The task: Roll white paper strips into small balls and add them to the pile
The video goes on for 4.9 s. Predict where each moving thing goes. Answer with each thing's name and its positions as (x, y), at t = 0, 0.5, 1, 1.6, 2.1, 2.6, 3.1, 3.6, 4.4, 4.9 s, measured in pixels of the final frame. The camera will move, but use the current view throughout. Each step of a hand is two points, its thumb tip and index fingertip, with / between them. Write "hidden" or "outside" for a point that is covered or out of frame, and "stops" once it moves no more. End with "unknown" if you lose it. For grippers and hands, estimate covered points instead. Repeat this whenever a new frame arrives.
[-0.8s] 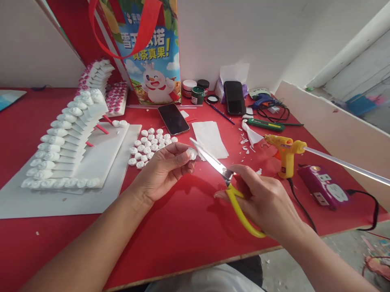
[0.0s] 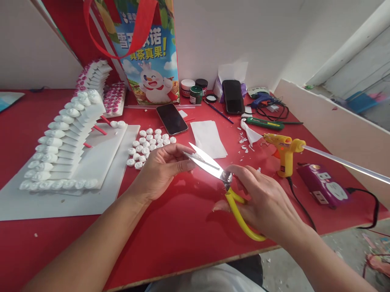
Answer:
yellow and red handled scissors: (228, 181) (236, 185) (231, 184) (233, 186) (236, 187) (252, 173) (225, 177) (222, 177) (232, 176) (226, 178)
left hand: (200, 163)/(193, 154) (198, 160)/(192, 154) (198, 161)/(191, 153) (198, 165)/(193, 156) (201, 166)/(195, 159) (196, 159)/(193, 151) (194, 157)/(190, 150) (198, 159)/(190, 156) stops
right hand: (216, 198)/(228, 177) (221, 209)/(231, 181) (219, 199)/(229, 181) (223, 198)/(231, 184) (226, 202)/(235, 186) (236, 198)/(245, 168) (209, 201)/(224, 172) (206, 202)/(220, 174) (218, 195)/(229, 169) (210, 196)/(225, 176)

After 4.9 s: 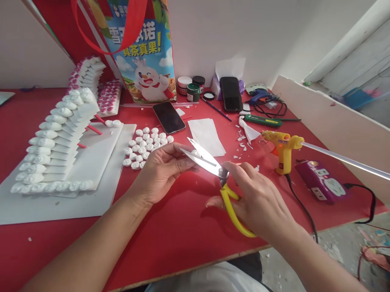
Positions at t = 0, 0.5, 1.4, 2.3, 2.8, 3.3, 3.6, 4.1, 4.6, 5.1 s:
yellow and red handled scissors: (224, 177) (224, 179) (226, 180) (250, 154) (243, 152) stops
small white paper ball: (195, 155) (197, 158) (205, 166) (203, 163) (183, 147) (190, 154) (187, 147) (193, 147) (191, 149) (194, 154)
left hand: (196, 159)/(191, 152) (198, 160)/(191, 156) (207, 168)/(203, 162) (206, 165)/(204, 158) (188, 145)/(187, 146) (191, 153)/(195, 155) (189, 147)/(189, 148) (190, 144)/(191, 145) (194, 151)/(194, 146) (201, 155)/(201, 155)
right hand: (209, 195)/(224, 174) (212, 193)/(222, 177) (208, 204)/(227, 180) (246, 162)/(255, 165) (204, 139)/(198, 136) (191, 154)/(191, 152) (193, 150)/(194, 142) (190, 149)/(194, 151) (189, 149)/(195, 156) (193, 154)/(198, 165)

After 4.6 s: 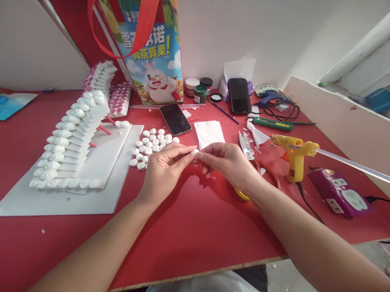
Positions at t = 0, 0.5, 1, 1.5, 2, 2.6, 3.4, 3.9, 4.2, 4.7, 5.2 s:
left hand: (199, 154)/(199, 149) (206, 159)/(206, 159) (198, 152)/(196, 152) (193, 147)/(198, 157) (198, 155)/(200, 158) (191, 148)/(193, 152) (195, 155)/(196, 149) (197, 155)/(197, 150) (197, 154)/(195, 153) (192, 155)/(194, 148) (199, 159)/(197, 155)
right hand: (193, 152)/(199, 160) (198, 157)/(203, 168) (198, 158)/(196, 148) (198, 161)/(192, 154) (194, 164)/(192, 156) (194, 166)/(192, 146) (207, 148)/(204, 143) (202, 148)/(203, 154) (200, 155)/(198, 157) (217, 148)/(213, 145) (225, 149)/(221, 152)

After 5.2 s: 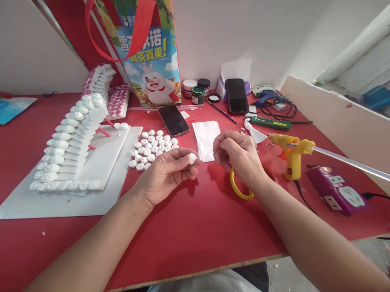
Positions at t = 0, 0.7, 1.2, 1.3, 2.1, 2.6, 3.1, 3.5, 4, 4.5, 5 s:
small white paper ball: (192, 158) (145, 158) (154, 176) (155, 175) stops
stack of white paper sheets: (207, 140) (207, 140) (207, 140) (207, 140) (206, 137) (222, 130) (255, 110) (255, 113) (231, 111) (205, 145) (217, 131)
left hand: (196, 159)/(195, 156) (153, 163)/(148, 155) (154, 179)/(161, 171) (155, 178)/(163, 168) (155, 176)/(164, 168) (161, 182)/(168, 168) (235, 127)/(239, 118) (223, 175)/(225, 178) (176, 120)/(172, 147) (176, 140)/(168, 170) (184, 147)/(186, 160)
right hand: (222, 148)/(218, 151) (207, 154)/(206, 159) (208, 156)/(208, 161) (210, 154)/(210, 159) (211, 150)/(209, 151) (221, 143)/(221, 143) (245, 120)/(264, 127) (247, 119)/(262, 127) (232, 134)/(238, 136) (219, 147)/(215, 151) (210, 159)/(209, 162)

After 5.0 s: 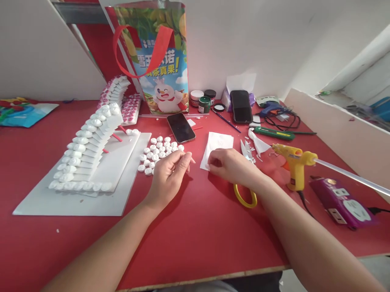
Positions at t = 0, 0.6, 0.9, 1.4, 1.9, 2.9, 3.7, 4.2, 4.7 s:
single white paper sheet: hidden (203, 163) (202, 170) (201, 167) (196, 179) (215, 178) (216, 182) (209, 177) (211, 172)
thin toothpick: (193, 160) (199, 146) (202, 139) hidden hidden hidden hidden hidden hidden
left hand: (191, 155)/(192, 167) (204, 162)/(203, 170) (211, 173)/(204, 149) (200, 163)/(203, 164) (197, 160)/(187, 177) (192, 160)/(195, 153) (200, 164)/(196, 175) (199, 163)/(195, 171) (186, 168)/(192, 160)
right hand: (214, 166)/(213, 169) (198, 162)/(199, 166) (196, 161)/(211, 168) (195, 164)/(211, 172) (211, 148)/(208, 148) (209, 161)/(202, 152) (218, 164)/(209, 169) (199, 167)/(198, 157) (212, 166)/(204, 162)

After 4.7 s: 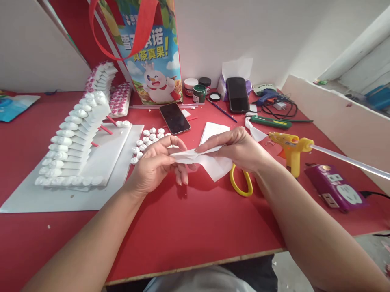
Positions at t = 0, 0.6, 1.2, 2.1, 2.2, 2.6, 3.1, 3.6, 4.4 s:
single white paper sheet: (206, 161) (211, 159) (203, 162) (197, 165) (196, 163) (196, 159) (202, 162) stops
left hand: (180, 158)/(186, 150) (191, 154)/(187, 157) (194, 151)/(185, 154) (195, 160)/(192, 158) (197, 160)/(192, 159) (194, 158)/(193, 159) (190, 158)/(195, 160) (189, 157)/(192, 163) (197, 161)/(188, 175)
right hand: (207, 155)/(199, 151) (228, 139)/(223, 144) (198, 156)/(192, 159) (188, 165)/(201, 174) (190, 161)/(203, 172) (194, 156)/(201, 167) (196, 157)/(204, 161) (194, 161)/(204, 160) (200, 162)/(206, 168)

